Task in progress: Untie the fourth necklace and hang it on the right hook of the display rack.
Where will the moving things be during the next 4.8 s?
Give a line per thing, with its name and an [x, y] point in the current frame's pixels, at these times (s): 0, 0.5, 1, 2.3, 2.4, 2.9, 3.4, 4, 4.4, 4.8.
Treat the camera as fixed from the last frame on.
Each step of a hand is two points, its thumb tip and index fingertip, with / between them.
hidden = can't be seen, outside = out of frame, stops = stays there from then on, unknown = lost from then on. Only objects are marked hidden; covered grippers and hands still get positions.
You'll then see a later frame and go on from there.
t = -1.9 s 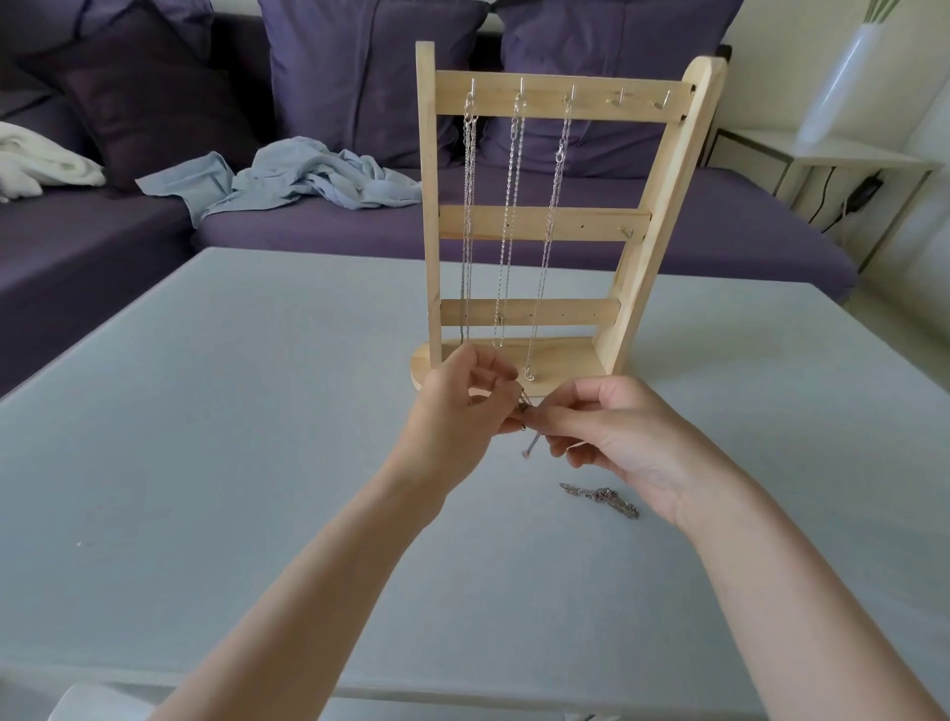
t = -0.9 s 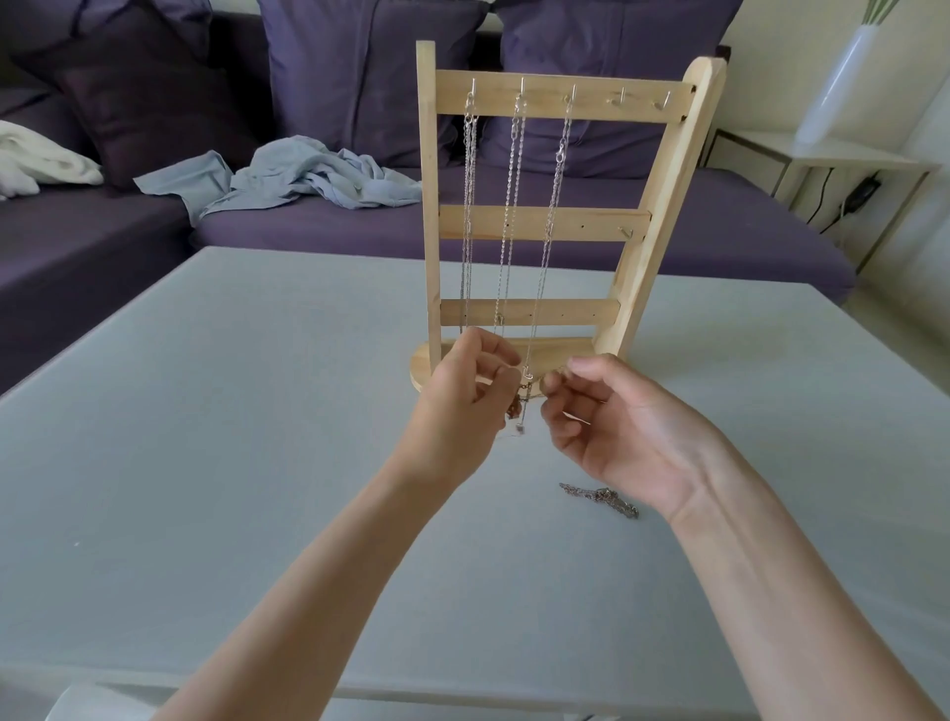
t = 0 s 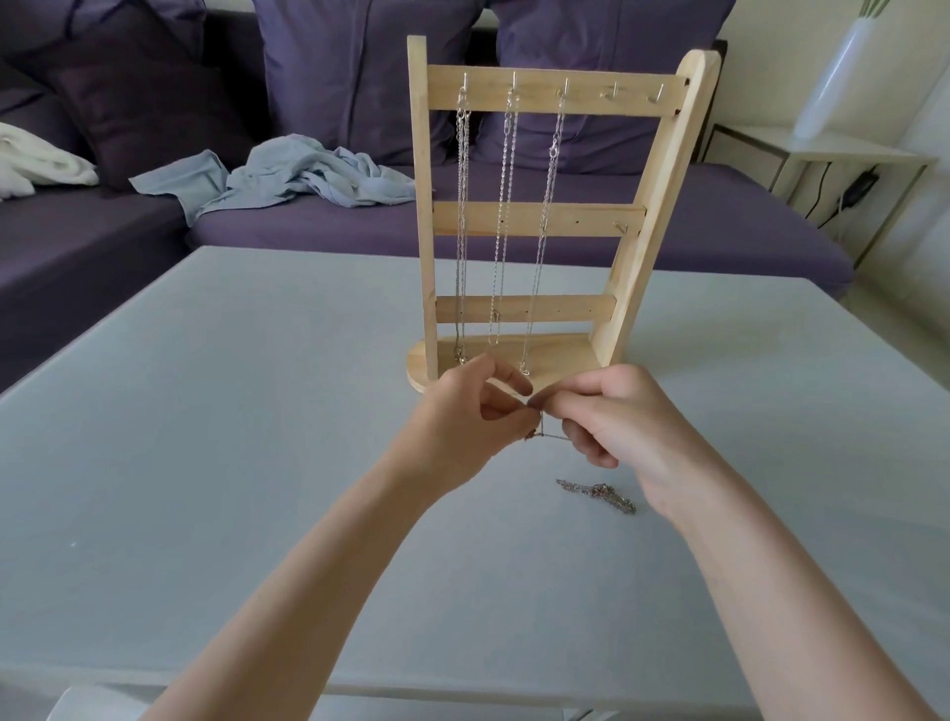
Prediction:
thin tangled necklace with pendant: [537, 421] [519, 416] [522, 396] [517, 417] [526, 415] [544, 416] [527, 393] [523, 405] [531, 405] [543, 402]
left hand: [537, 410]/[535, 396] [504, 384]/[508, 370] [475, 370]/[493, 365] [506, 402]/[522, 396] [511, 407]/[530, 409] [541, 408]/[544, 422] [506, 365]/[516, 375] [513, 363]/[514, 375] [521, 368]/[525, 378] [539, 402]/[534, 389]
right hand: [551, 405]/[525, 415] [508, 417]/[515, 430] [561, 375]/[561, 377] [553, 364]/[548, 371] [557, 359]/[556, 366] [557, 351]/[562, 354] [546, 370]/[541, 357] [522, 389]/[516, 399] [526, 368]/[519, 392] [542, 365]/[540, 379]

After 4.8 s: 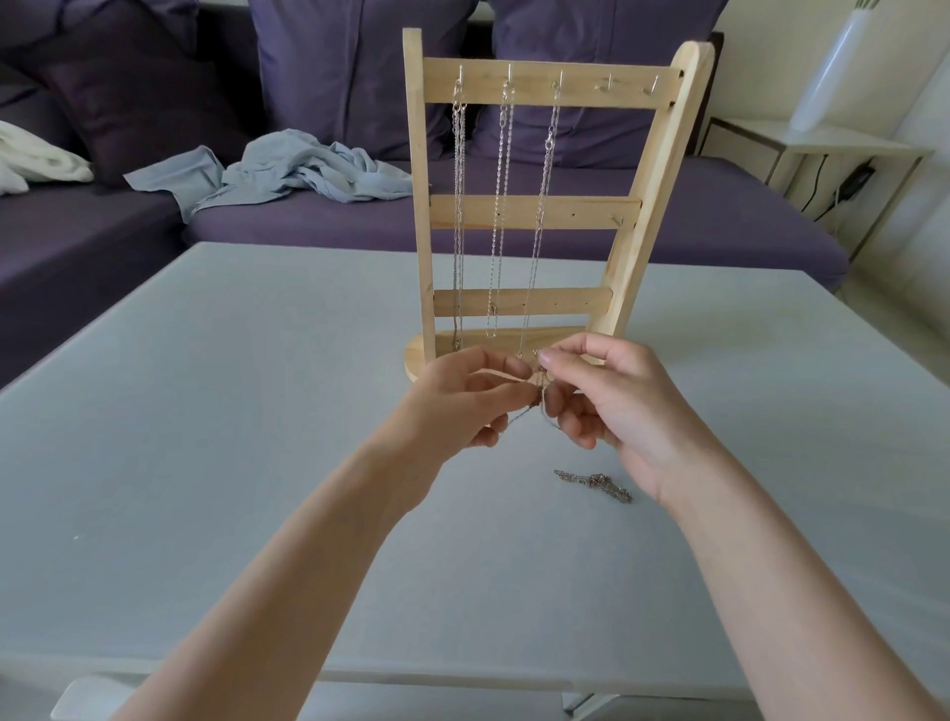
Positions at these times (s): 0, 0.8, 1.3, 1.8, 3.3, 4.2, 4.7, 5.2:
thin tangled necklace with pendant: [540, 392] [535, 398] [517, 406] [522, 409] [523, 425] [524, 433] [533, 425] [519, 414]
left hand: [537, 392]/[532, 380] [536, 400]/[531, 383] [516, 385]/[509, 375] [524, 399]/[512, 372] [530, 392]/[519, 370] [526, 399]/[518, 383] [534, 420]/[529, 406] [513, 392]/[518, 400]
right hand: [540, 356]/[538, 370] [582, 339]/[571, 345] [538, 378]/[533, 391] [522, 399]/[518, 410] [524, 403]/[529, 418] [525, 406]/[532, 386] [530, 398]/[535, 374] [518, 415]/[519, 383]

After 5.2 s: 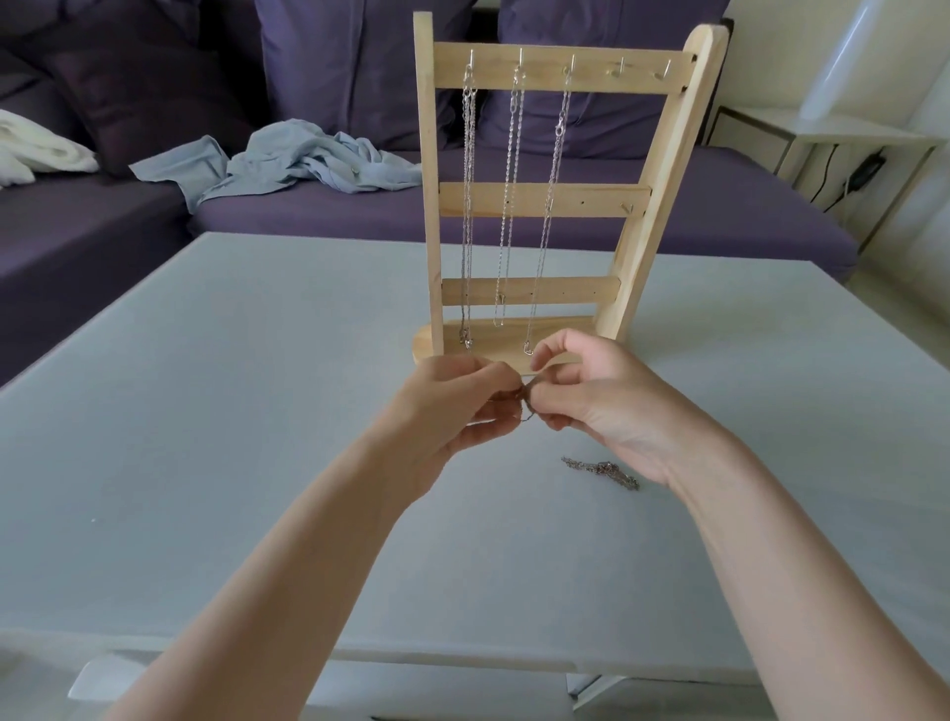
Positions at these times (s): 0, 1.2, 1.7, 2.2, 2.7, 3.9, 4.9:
thin tangled necklace with pendant: [527, 401] [535, 408] [528, 397] [531, 406] [510, 425] [541, 422] [527, 401]
left hand: [521, 380]/[526, 388] [530, 375]/[519, 367] [520, 357]/[518, 347] [515, 365]/[509, 362] [496, 361]/[509, 360] [534, 383]/[540, 383] [520, 348]/[514, 354]
right hand: [525, 403]/[527, 370] [541, 382]/[534, 396] [528, 369]/[525, 377] [529, 368]/[529, 378] [506, 413]/[515, 421] [540, 384]/[558, 389] [537, 354]/[536, 359]

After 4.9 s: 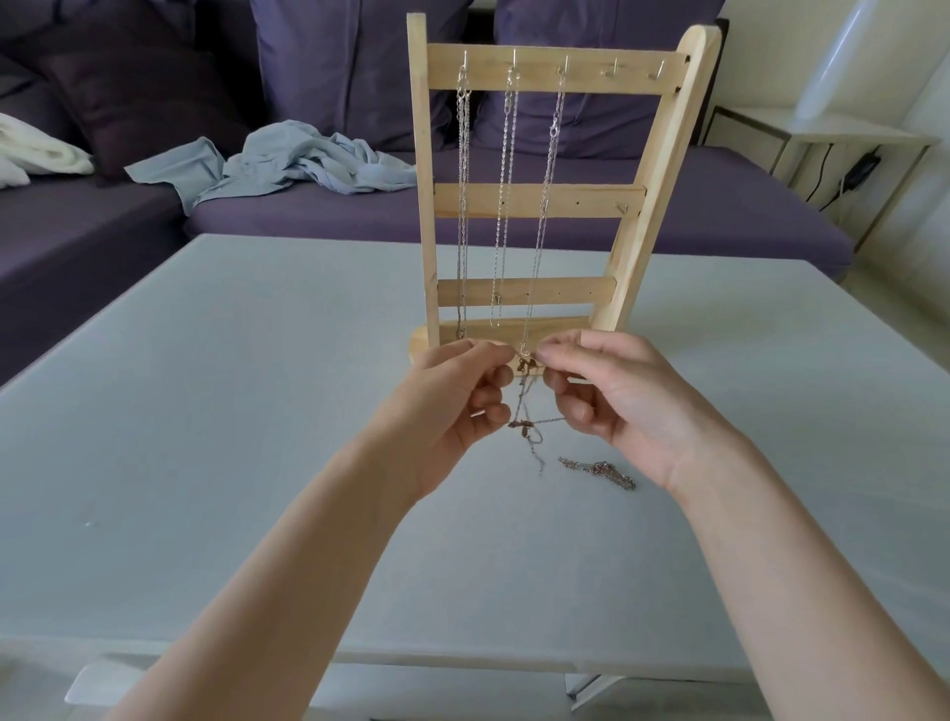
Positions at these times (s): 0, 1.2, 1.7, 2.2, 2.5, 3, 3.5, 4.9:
thin tangled necklace with pendant: [524, 401] [512, 407] [531, 406] [551, 405] [544, 394] [521, 376] [524, 396] [522, 412]
left hand: [517, 348]/[511, 355] [522, 348]/[530, 364] [525, 353]/[524, 369] [544, 423]/[553, 419] [526, 407]/[532, 413] [470, 374]/[483, 385] [489, 365]/[501, 368] [519, 368]/[523, 381]
right hand: [533, 354]/[532, 360] [529, 363]/[532, 380] [558, 360]/[562, 359] [570, 345]/[555, 342] [557, 355]/[551, 347] [576, 372]/[544, 350] [546, 415]/[528, 388] [528, 379]/[517, 402]

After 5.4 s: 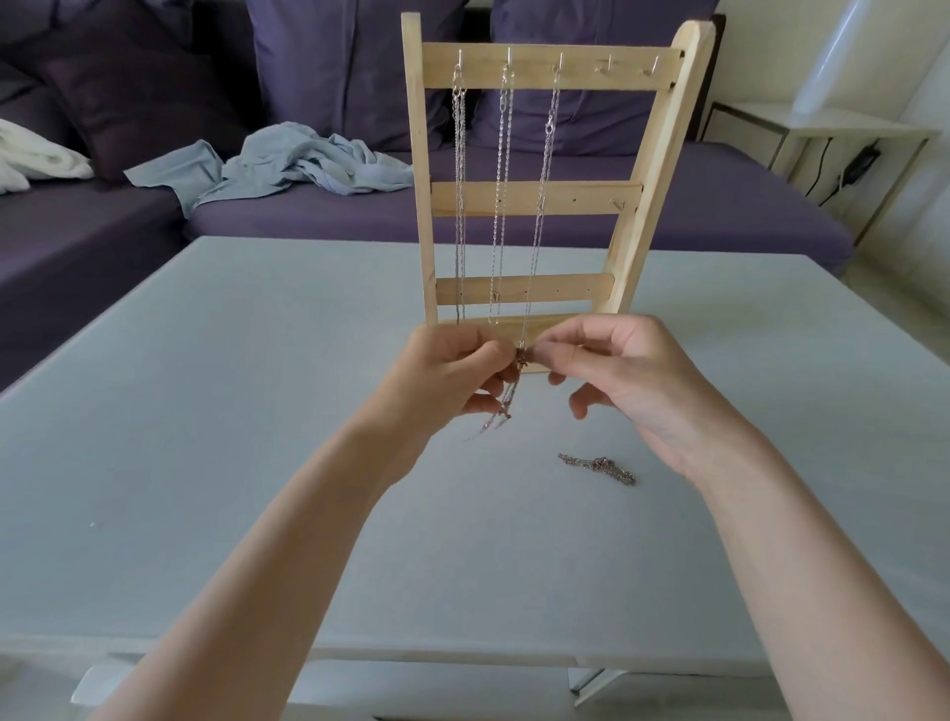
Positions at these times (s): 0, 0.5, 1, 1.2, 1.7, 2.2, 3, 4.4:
thin tangled necklace with pendant: [512, 382] [516, 387] [520, 411] [533, 417] [514, 394] [515, 399] [513, 406] [513, 407]
left hand: [507, 346]/[525, 372] [514, 354]/[518, 350] [530, 384]/[534, 368] [526, 383]/[535, 383] [507, 362]/[511, 374] [510, 364]/[508, 363] [518, 360]/[509, 345] [510, 360]/[500, 346]
right hand: [530, 353]/[527, 357] [525, 366]/[524, 374] [534, 379]/[524, 393] [537, 379]/[525, 400] [544, 369]/[546, 384] [513, 366]/[511, 368] [519, 387]/[510, 389] [532, 364]/[531, 376]

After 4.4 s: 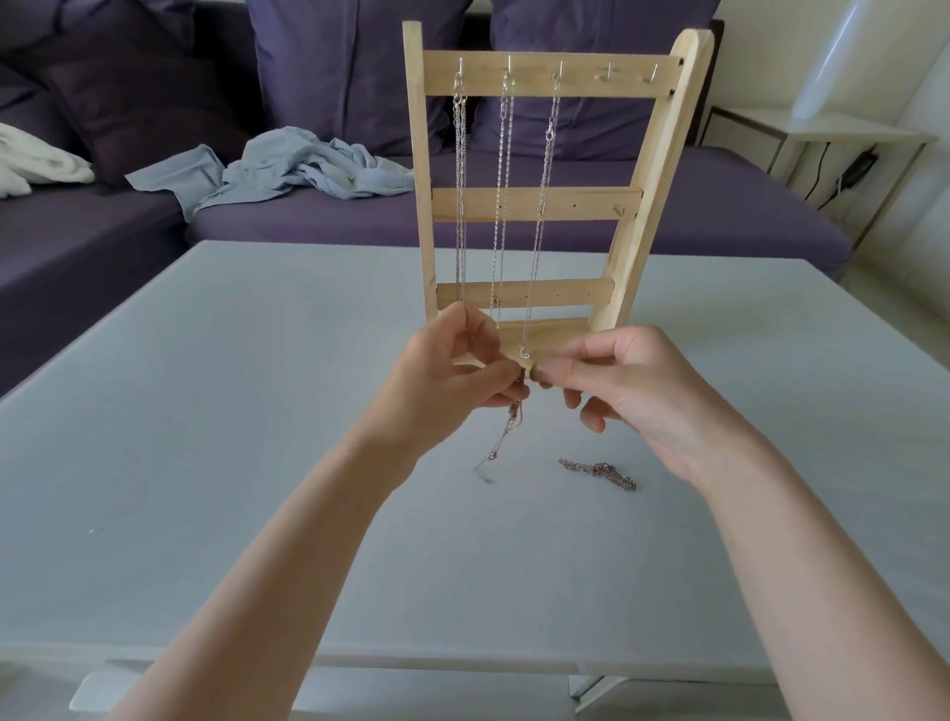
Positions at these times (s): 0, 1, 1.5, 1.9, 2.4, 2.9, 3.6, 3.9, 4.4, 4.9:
thin tangled necklace with pendant: [514, 412] [507, 413] [512, 443] [530, 458] [552, 407] [550, 402] [544, 415] [550, 415] [520, 414] [515, 412]
left hand: [511, 365]/[501, 351] [504, 371]/[509, 360] [523, 406]/[522, 397] [527, 419]/[542, 415] [526, 377]/[543, 379] [540, 375]/[536, 366] [530, 382]/[521, 371] [542, 401]/[534, 385] [510, 396]/[522, 392] [505, 373]/[517, 398]
right hand: [533, 369]/[532, 381] [525, 381]/[528, 374] [518, 426]/[518, 396] [535, 428]/[537, 398] [554, 382]/[569, 354] [545, 368]/[547, 338] [535, 392]/[531, 368] [543, 395]/[539, 375] [518, 388]/[534, 359] [518, 383]/[525, 356]

